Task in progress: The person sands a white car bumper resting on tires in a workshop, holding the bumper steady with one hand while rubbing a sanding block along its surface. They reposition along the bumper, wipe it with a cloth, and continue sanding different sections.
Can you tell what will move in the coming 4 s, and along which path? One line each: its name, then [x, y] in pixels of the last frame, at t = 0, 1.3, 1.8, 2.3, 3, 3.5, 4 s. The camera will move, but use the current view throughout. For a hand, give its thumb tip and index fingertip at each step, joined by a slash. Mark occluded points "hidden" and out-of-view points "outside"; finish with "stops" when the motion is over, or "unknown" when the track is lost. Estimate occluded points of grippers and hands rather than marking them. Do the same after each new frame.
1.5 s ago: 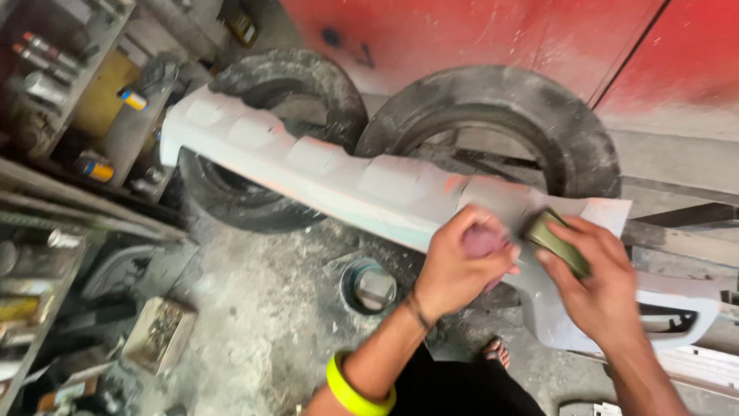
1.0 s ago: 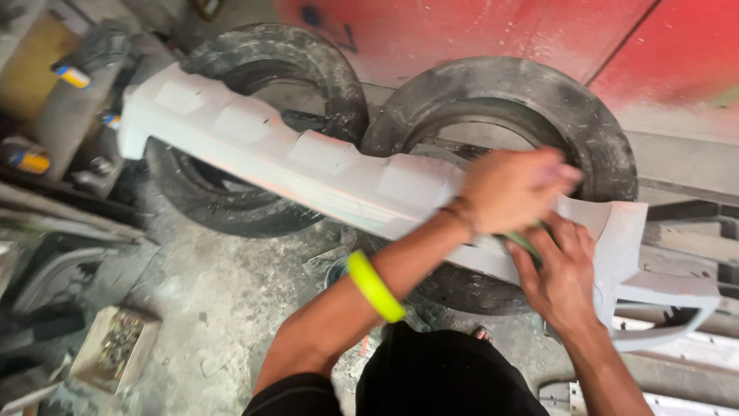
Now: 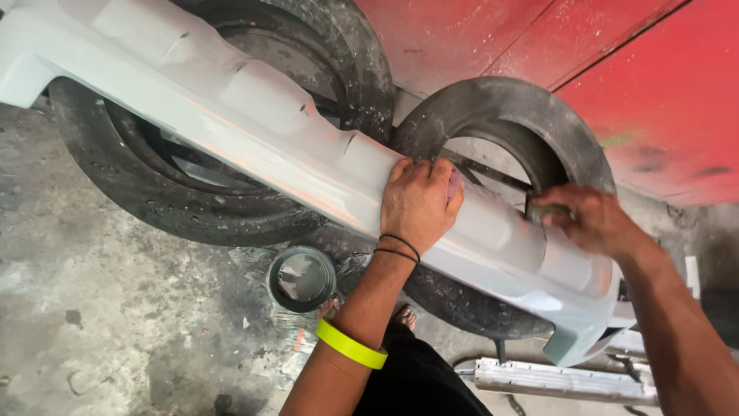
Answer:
green sanding block with dark sandpaper: [547, 211] [526, 208] [533, 207] [551, 256] [547, 242] [555, 281] [540, 209]
purple cloth: [453, 185] [405, 178] [411, 177] [425, 177] [430, 174] stops
left hand: [459, 182]/[442, 177] [422, 174]/[407, 173] [427, 172]/[411, 171] [438, 174]/[420, 171] [443, 174]/[425, 169] stops
right hand: [542, 220]/[530, 202] [525, 223]/[516, 203] [533, 223]/[536, 207] [539, 262]/[553, 243] [542, 264]/[556, 238] [535, 277]/[551, 254] [535, 226]/[524, 205]

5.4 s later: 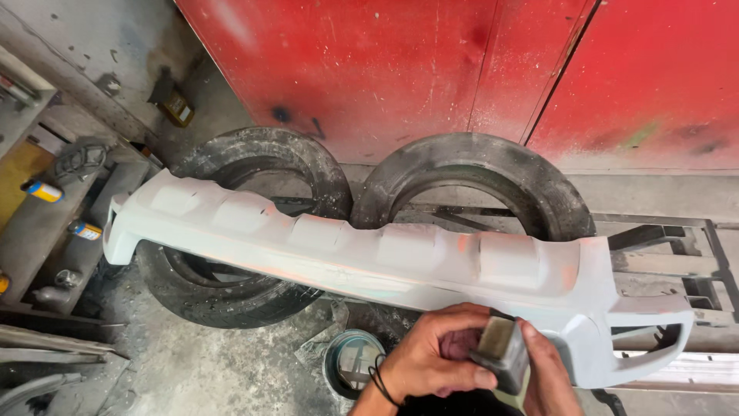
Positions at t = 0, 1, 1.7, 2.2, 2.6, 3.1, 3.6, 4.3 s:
green sanding block with dark sandpaper: [502, 350] hidden [440, 268] [429, 249] [430, 250] [428, 236] [440, 234] [445, 263]
purple cloth: [460, 344] [405, 244] [548, 277] [544, 279] [544, 278] [544, 279] [549, 281] [553, 280]
left hand: [479, 379]/[496, 329] [438, 271]/[431, 247] [449, 266]/[437, 249] [437, 254]/[428, 239] [435, 258]/[427, 244] [433, 251]/[423, 241] [444, 243]/[434, 236] [448, 275]/[439, 258]
right hand: [539, 324]/[516, 313] [397, 250]/[412, 269] [529, 276]/[539, 265] [524, 277]/[536, 265] [523, 276]/[536, 263] [524, 276]/[536, 262] [526, 278]/[539, 264] [532, 277]/[544, 267]

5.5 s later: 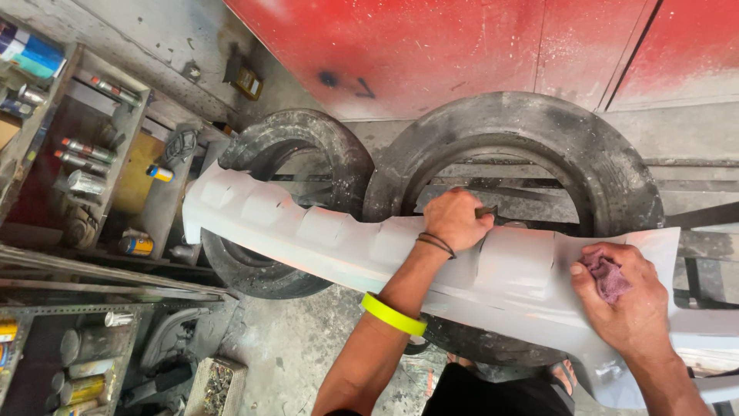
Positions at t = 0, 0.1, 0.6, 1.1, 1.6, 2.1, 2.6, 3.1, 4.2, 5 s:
green sanding block with dark sandpaper: [485, 214] [481, 220] [513, 228] [495, 229] [490, 235] [495, 232] [503, 253] [483, 298] [548, 297] [494, 306]
purple cloth: [606, 276] [606, 278] [611, 279] [617, 277] [625, 281] [636, 282] [641, 277] [617, 277] [619, 279] [652, 276]
left hand: [492, 218]/[480, 210] [487, 229]/[477, 222] [511, 235]/[512, 213] [493, 240]/[515, 223] [491, 243]/[511, 224] [492, 242]/[510, 225] [494, 267]/[514, 246] [482, 320]/[494, 286] [532, 313]/[565, 297] [485, 328]/[516, 314]
right hand: [577, 268]/[595, 253] [576, 270]/[595, 254] [580, 268]/[598, 253] [587, 265]/[610, 251] [593, 269]/[611, 257] [602, 268]/[620, 260] [607, 266]/[620, 257] [584, 267]/[602, 258] [593, 266]/[608, 258] [634, 249]/[645, 236]

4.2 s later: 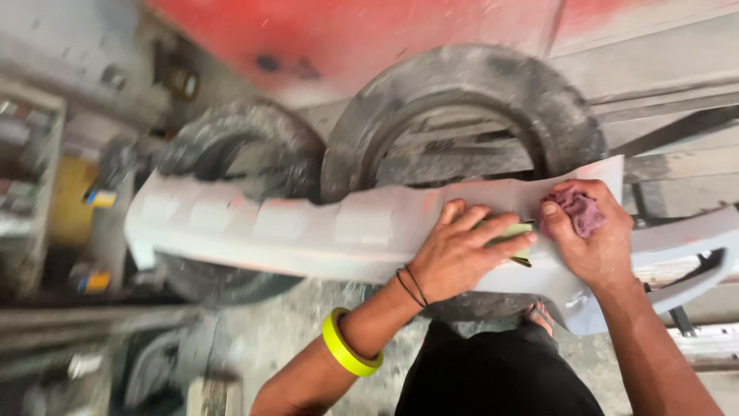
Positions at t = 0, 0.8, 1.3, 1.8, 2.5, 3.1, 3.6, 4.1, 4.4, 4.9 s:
green sanding block with dark sandpaper: [512, 242] [462, 261] [470, 274] [378, 282] [377, 260] [462, 281] [351, 285] [364, 305] [344, 326] [177, 350]
purple cloth: [575, 211] [603, 201] [600, 202] [594, 204] [597, 202] [600, 209] [608, 206] [504, 259] [359, 310] [185, 306]
left hand: [499, 261]/[527, 238] [457, 285]/[484, 264] [471, 299]/[488, 278] [385, 294]/[392, 276] [395, 280]/[393, 266] [472, 309]/[485, 304] [353, 299]/[368, 291] [364, 318]/[360, 276] [319, 331]/[345, 294] [138, 388]/[143, 320]
right hand: [549, 203]/[562, 193] [583, 178]/[592, 164] [579, 175]/[588, 160] [578, 178]/[583, 178] [586, 179]/[588, 174] [585, 183]/[587, 177] [597, 176]/[597, 175] [480, 234]/[491, 222] [336, 343]/[349, 304] [291, 413]/[291, 363]

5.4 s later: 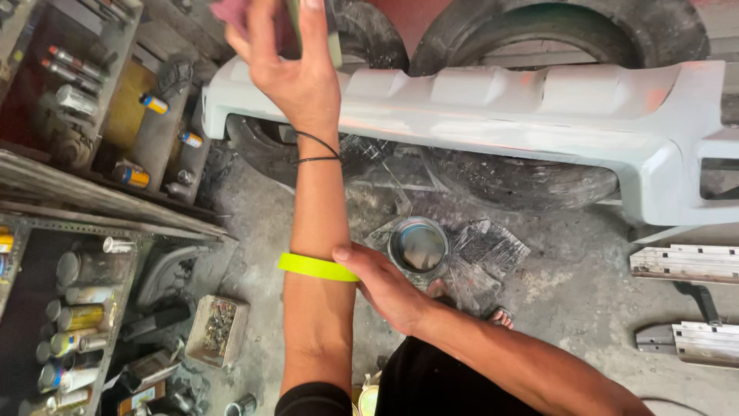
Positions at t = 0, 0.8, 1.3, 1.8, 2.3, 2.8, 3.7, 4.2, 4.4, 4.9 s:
green sanding block with dark sandpaper: [314, 29] [416, 282] [416, 307] [415, 322] [415, 331] [435, 316] [672, 298] outside outside outside
purple cloth: [237, 14] [402, 237] [438, 286] [422, 279] [439, 265] [438, 261] outside outside outside outside
left hand: [299, 3]/outside [380, 257]/[418, 235] [443, 283]/[462, 294] [448, 277]/[446, 282] [442, 272]/[442, 268] [449, 269]/[445, 262] outside outside outside outside
right hand: [340, 252]/[317, 253] [465, 292]/[455, 274] unknown

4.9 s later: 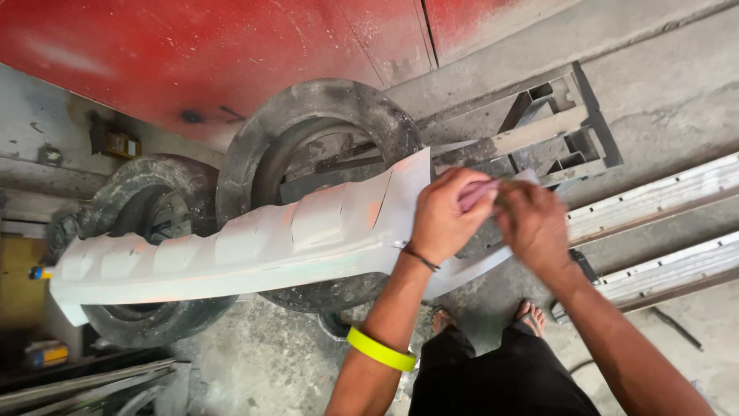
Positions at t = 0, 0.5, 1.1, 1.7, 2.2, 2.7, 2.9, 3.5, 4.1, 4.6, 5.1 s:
green sanding block with dark sandpaper: [503, 202] [460, 199] [467, 208] [467, 219] [531, 197] [553, 206] [563, 182] [584, 194] [531, 173] [563, 195] [558, 202]
purple cloth: [477, 194] [413, 195] [418, 196] [413, 204] [414, 209] [400, 209] stops
left hand: [489, 192]/[483, 180] [428, 187]/[421, 179] [422, 192]/[411, 190] [419, 200]/[408, 193] [422, 200]/[411, 194] [412, 201]/[402, 192] [411, 198]/[402, 187] [419, 195]/[409, 185] [413, 200]/[403, 189] stops
right hand: [491, 211]/[493, 183] [465, 200]/[459, 175] [458, 204]/[447, 179] [455, 211]/[462, 184] [498, 185]/[517, 156] [533, 179]/[563, 155] [544, 174]/[575, 152] [553, 175]/[564, 143] [519, 179]/[515, 150] [531, 180]/[538, 143] [528, 189]/[544, 155]

